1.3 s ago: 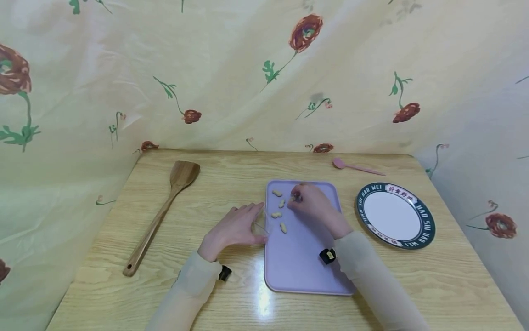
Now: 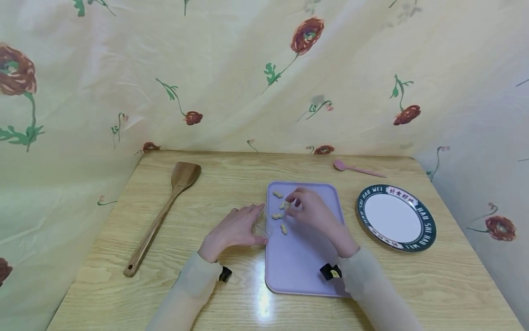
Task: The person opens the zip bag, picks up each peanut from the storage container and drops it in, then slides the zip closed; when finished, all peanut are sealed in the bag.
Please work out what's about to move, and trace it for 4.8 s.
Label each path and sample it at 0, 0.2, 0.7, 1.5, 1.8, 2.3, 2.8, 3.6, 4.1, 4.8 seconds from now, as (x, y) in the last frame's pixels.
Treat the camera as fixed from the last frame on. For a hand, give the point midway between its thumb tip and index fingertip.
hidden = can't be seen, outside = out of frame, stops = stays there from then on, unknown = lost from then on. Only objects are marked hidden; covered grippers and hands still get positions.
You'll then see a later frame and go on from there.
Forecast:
right hand: (294, 208) (289, 213) (280, 223) (277, 227) (278, 227) (282, 220) (292, 204) (289, 206) stops

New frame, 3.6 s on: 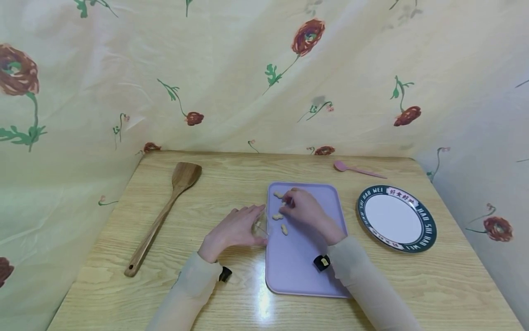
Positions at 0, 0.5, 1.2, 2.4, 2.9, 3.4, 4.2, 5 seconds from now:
right hand: (290, 207) (290, 206) (290, 210) (277, 225) (276, 225) (282, 221) (290, 231) (291, 231)

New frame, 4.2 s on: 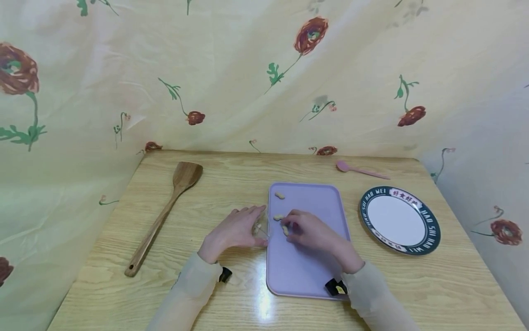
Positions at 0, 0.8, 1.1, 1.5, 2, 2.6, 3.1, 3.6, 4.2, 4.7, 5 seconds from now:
peanut in shell: (286, 231) (286, 231) (286, 226) (278, 219) hidden hidden hidden hidden hidden hidden hidden
right hand: (292, 232) (292, 232) (292, 228) (285, 221) (280, 226) (280, 224) (286, 212) (291, 194) stops

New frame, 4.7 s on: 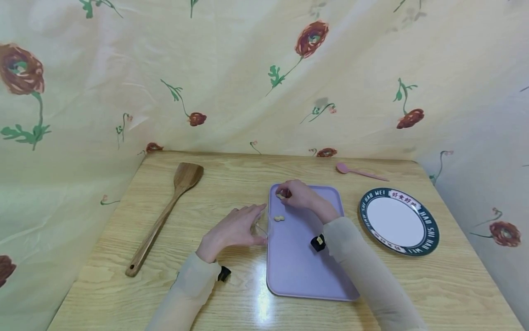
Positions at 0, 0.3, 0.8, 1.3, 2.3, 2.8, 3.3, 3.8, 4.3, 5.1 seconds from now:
peanut in shell: (280, 196) (281, 196) (281, 203) (273, 217) hidden hidden hidden hidden hidden hidden
right hand: (287, 198) (289, 198) (287, 206) (280, 219) (278, 222) (281, 218) (290, 210) (286, 219) (287, 220) (282, 220)

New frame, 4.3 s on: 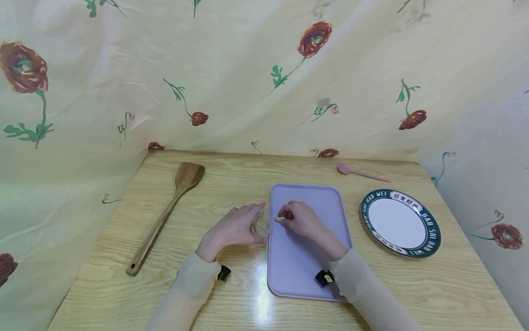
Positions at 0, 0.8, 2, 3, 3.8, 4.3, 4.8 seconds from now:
clear zip bag: (261, 224) (261, 225) (261, 226) (260, 224) (253, 227) (250, 227) (250, 230)
left hand: (275, 222) (275, 222) (275, 222) (274, 215) (270, 210) (264, 209) (265, 205)
right hand: (288, 220) (283, 221) (277, 225) (276, 231) (278, 218) (276, 209) (272, 205)

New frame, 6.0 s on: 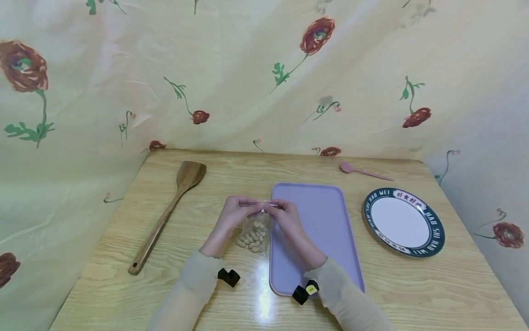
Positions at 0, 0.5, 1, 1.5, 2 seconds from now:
left hand: (270, 205) (266, 207) (258, 205) (254, 204) (250, 203)

